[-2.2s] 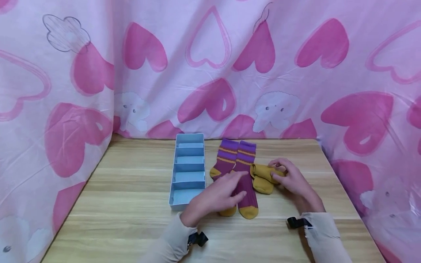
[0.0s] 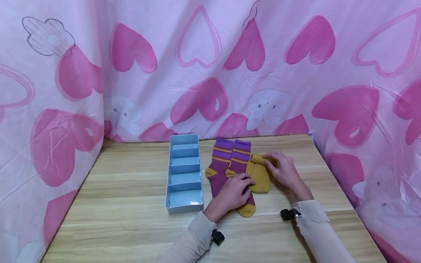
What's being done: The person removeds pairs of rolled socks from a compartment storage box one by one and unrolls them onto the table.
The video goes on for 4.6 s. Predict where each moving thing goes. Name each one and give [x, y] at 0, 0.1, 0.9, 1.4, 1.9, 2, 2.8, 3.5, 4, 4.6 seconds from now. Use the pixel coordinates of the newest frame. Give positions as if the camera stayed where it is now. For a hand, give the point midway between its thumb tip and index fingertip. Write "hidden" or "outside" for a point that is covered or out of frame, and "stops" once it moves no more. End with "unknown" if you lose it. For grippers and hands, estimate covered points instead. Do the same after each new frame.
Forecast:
pair of mustard yellow socks with striped cuffs: [259, 174] [259, 174] [261, 175] [262, 179] [263, 181] [263, 181] [265, 184] stops
left hand: [255, 189] [255, 189] [259, 193] [260, 199] [261, 202] [261, 202] [263, 208] [262, 209] [263, 212] [263, 213]

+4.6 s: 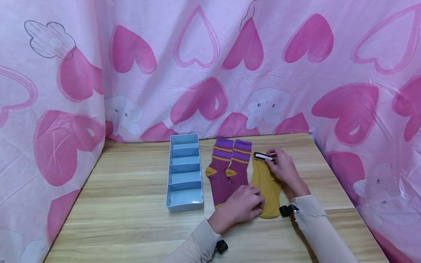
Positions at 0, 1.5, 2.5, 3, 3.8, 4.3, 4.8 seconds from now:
left hand: [263, 212] [264, 214] [264, 214] [264, 214] [263, 215] [264, 190] [261, 187]
right hand: [269, 157] [267, 152] [267, 149] [268, 150] [267, 153] [270, 160] [273, 166]

